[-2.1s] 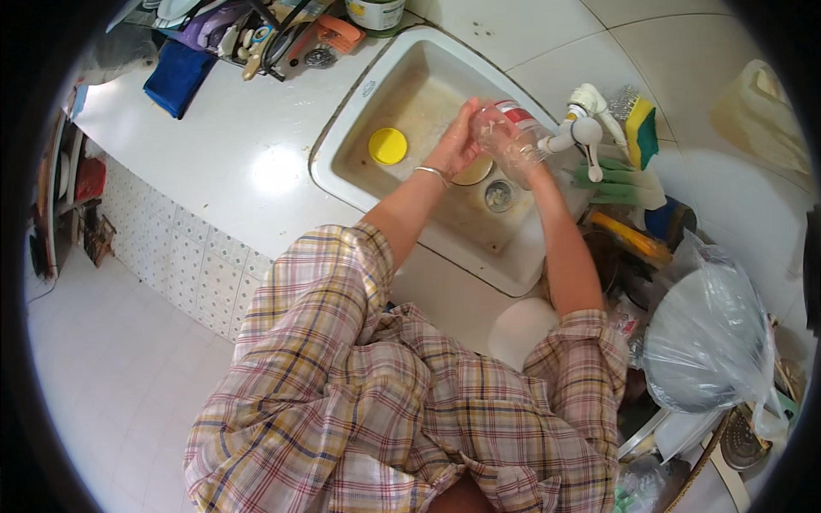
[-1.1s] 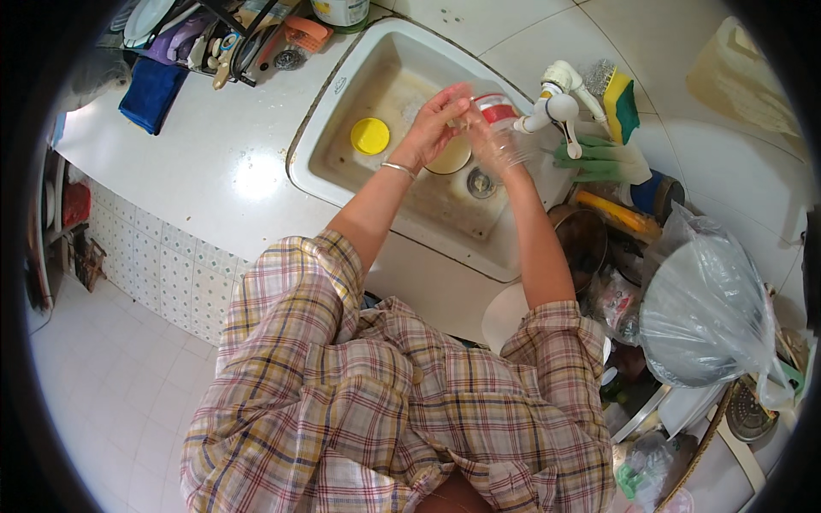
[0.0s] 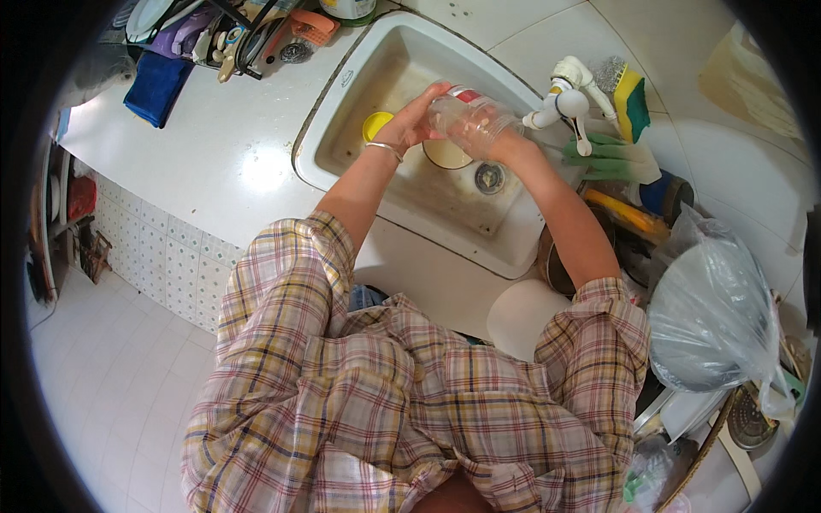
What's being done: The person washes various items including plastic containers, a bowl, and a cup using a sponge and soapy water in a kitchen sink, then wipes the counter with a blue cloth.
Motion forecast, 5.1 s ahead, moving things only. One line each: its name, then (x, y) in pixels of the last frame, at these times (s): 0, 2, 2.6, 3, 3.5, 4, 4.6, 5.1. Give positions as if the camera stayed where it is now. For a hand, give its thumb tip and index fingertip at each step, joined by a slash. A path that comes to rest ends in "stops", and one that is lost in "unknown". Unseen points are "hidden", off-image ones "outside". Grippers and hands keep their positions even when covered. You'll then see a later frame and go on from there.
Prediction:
clear plastic jar with red label: (470, 122) (424, 100) stops
yellow long-handled dish brush: (612, 73) (612, 73) (612, 73) (662, 90) (490, 53) (538, 173) (463, 154) outside
yellow and green sponge: (631, 105) (631, 105) (672, 127) (639, 134) (640, 120) stops
left hand: (449, 83)/(460, 95) (489, 94)/(491, 110) (588, 52)/(581, 52) (647, 55)/(634, 30) (414, 20)/(427, 21) (564, 147)/(597, 136) (456, 46)/(481, 34) outside
right hand: (459, 131)/(456, 116) (503, 97)/(499, 107) (660, 137)/(670, 133) (641, 152)/(650, 141) (625, 129)/(663, 108) (536, 196)/(545, 186) (470, 169)/(479, 156) (401, 27)/(394, 22)

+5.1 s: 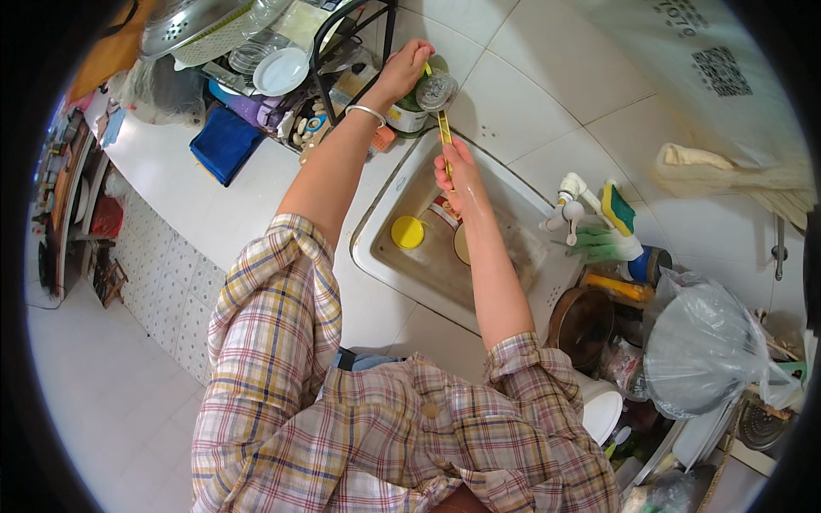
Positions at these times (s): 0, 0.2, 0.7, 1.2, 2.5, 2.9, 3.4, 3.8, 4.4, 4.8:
clear plastic jar with red label: (445, 208) (445, 208) (445, 208) (452, 201) (505, 242) (513, 233) (506, 240) (491, 257) (483, 262) (478, 270)
yellow long-handled dish brush: (443, 123) (433, 124) (497, 193) (498, 205) (531, 255) (545, 218) (525, 239) (506, 254) (499, 273) (491, 264)
left hand: (429, 48)/(431, 48) (428, 53)/(432, 53) (430, 169)/(418, 169) (433, 203)/(447, 212) (478, 214)/(492, 221) (479, 213)/(496, 220) (474, 215)/(492, 223) (470, 230)/(470, 207) (460, 234)/(463, 220) (454, 247)/(465, 214)
right hand: (447, 146)/(441, 141) (438, 144)/(430, 140) (497, 209)/(489, 202) (502, 223)/(504, 216) (571, 231)/(580, 222) (592, 213)/(590, 202) (556, 246)/(561, 238) (510, 268)/(506, 252) (500, 284)/(488, 264) (507, 286)/(495, 268)

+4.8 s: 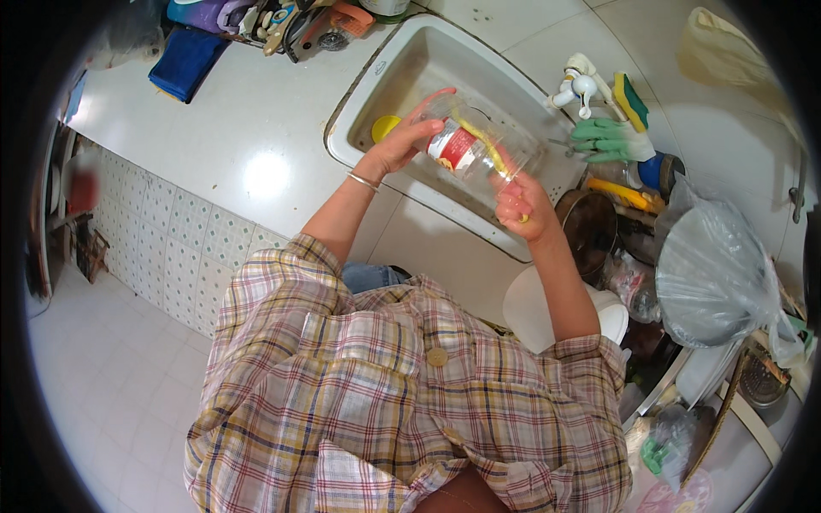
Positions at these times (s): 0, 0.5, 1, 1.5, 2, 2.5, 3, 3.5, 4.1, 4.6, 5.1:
clear plastic jar with red label: (475, 145) (452, 135) (450, 107) (455, 103) (457, 106) (456, 97) (464, 98) (463, 117) (454, 114) (430, 101) (450, 95)
yellow long-handled dish brush: (488, 147) (490, 176) (487, 148) (478, 153) (471, 133) (469, 148) (478, 120) (451, 118) (458, 126) (466, 151) (469, 139)
left hand: (444, 121)/(455, 93) (425, 99)/(432, 77) (423, 84)/(430, 84) (434, 84)/(447, 80) (443, 78)/(434, 70) (429, 76)/(457, 77) (433, 86)/(464, 84) (428, 83)/(438, 86) (408, 80)/(434, 80) (385, 75)/(427, 68) (432, 77)/(445, 80)
right hand: (508, 171)/(493, 150) (515, 183)/(500, 161) (506, 160)/(491, 139) (491, 162)/(472, 147) (488, 164)/(483, 139) (480, 168)/(470, 146) (489, 132)/(471, 114) (468, 144)/(461, 121) (476, 142)/(459, 130) (484, 159)/(466, 142) (489, 156)/(477, 135)

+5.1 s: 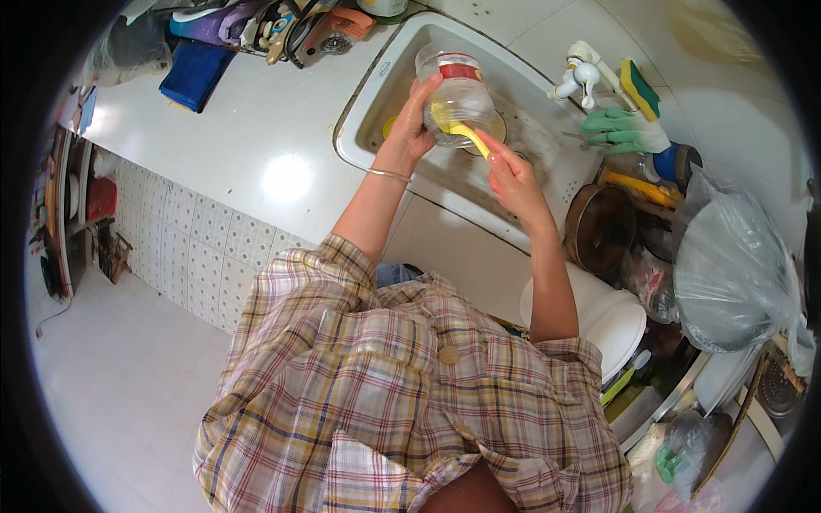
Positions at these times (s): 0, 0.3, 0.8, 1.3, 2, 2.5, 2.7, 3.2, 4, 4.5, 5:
clear plastic jar with red label: (454, 94) (460, 92) (464, 103) (462, 101) (446, 91) (451, 85) (453, 89) (446, 92) (436, 89) (434, 91) (434, 100)
yellow long-handled dish brush: (473, 137) (481, 150) (448, 94) (454, 135) (471, 154) (474, 163) (474, 174) (477, 178) (468, 166) (460, 173) (465, 167)
left hand: (433, 76)/(448, 78) (436, 75)/(461, 75) (452, 88)/(446, 84) (452, 99)/(430, 89) (443, 86)/(427, 78) (442, 74)/(418, 65) (447, 80)/(420, 67) (431, 84)/(418, 74) (399, 71)/(430, 69) (399, 72)/(424, 72) (406, 83)/(413, 85)
right hand: (494, 154)/(482, 133) (498, 158)/(481, 139) (446, 160)/(454, 108) (429, 159)/(447, 97) (439, 143)/(449, 86) (444, 146)/(442, 89) (440, 140)/(443, 86) (442, 140)/(440, 92) (451, 121)/(449, 88) (440, 138)/(448, 94) (434, 142)/(441, 102)

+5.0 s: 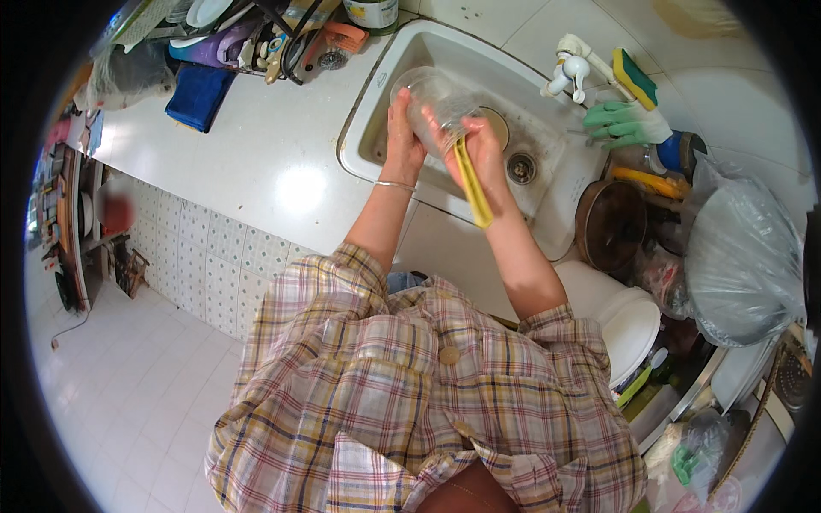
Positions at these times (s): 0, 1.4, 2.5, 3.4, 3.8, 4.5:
clear plastic jar with red label: (435, 106) (474, 132) (460, 117) (475, 127) (479, 167) (482, 153)
yellow long-handled dish brush: (467, 172) hidden (477, 173) (528, 178) (527, 196) (527, 248)
left hand: (405, 92)/(413, 93) (446, 88)/(441, 101) (431, 89)/(452, 93) (453, 89)/(463, 72) (468, 166)/(497, 149) (460, 159)/(479, 147)
right hand: (435, 149)/(440, 109) (445, 118)/(437, 111) (436, 126)/(437, 110) (492, 168)/(473, 134) (495, 187)/(477, 169) (486, 167)/(475, 151)

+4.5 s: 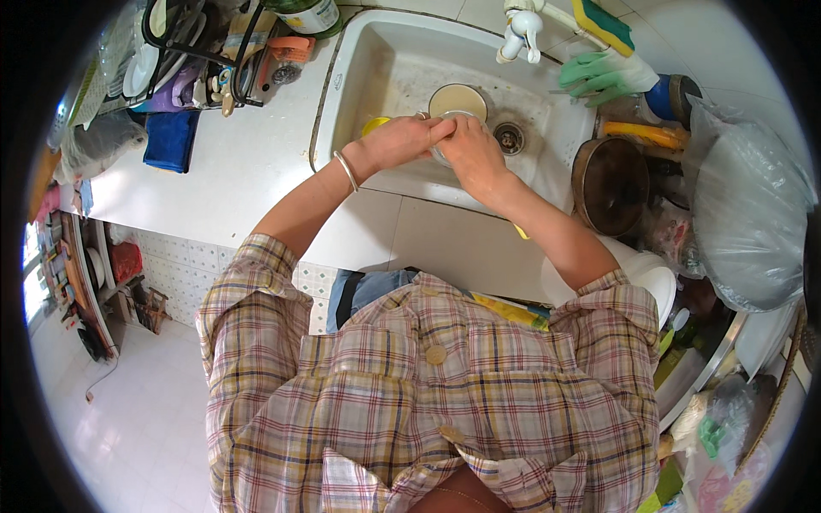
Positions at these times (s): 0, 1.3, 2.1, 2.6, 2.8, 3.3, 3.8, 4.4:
clear plastic jar with red label: (452, 136) (459, 160) (431, 109) (442, 100) (441, 101) (442, 133) (448, 166) (471, 118)
yellow long-handled dish brush: (518, 227) (490, 149) (447, 194) (442, 178) (438, 169) (484, 154) (503, 133) (485, 179)
left hand: (431, 146)/(447, 130) (430, 152)/(417, 150) (406, 112)/(417, 123) (415, 108)/(425, 113) (427, 116)/(434, 119) (440, 151)/(438, 149) (431, 151)/(412, 150) (459, 126)/(441, 133)
right hand: (459, 149)/(445, 135) (434, 104)/(420, 106) (464, 132)/(463, 131) (468, 102)/(454, 100) (468, 88)/(491, 91) (451, 106)/(459, 100) (430, 112)/(423, 129) (494, 132)/(470, 120)

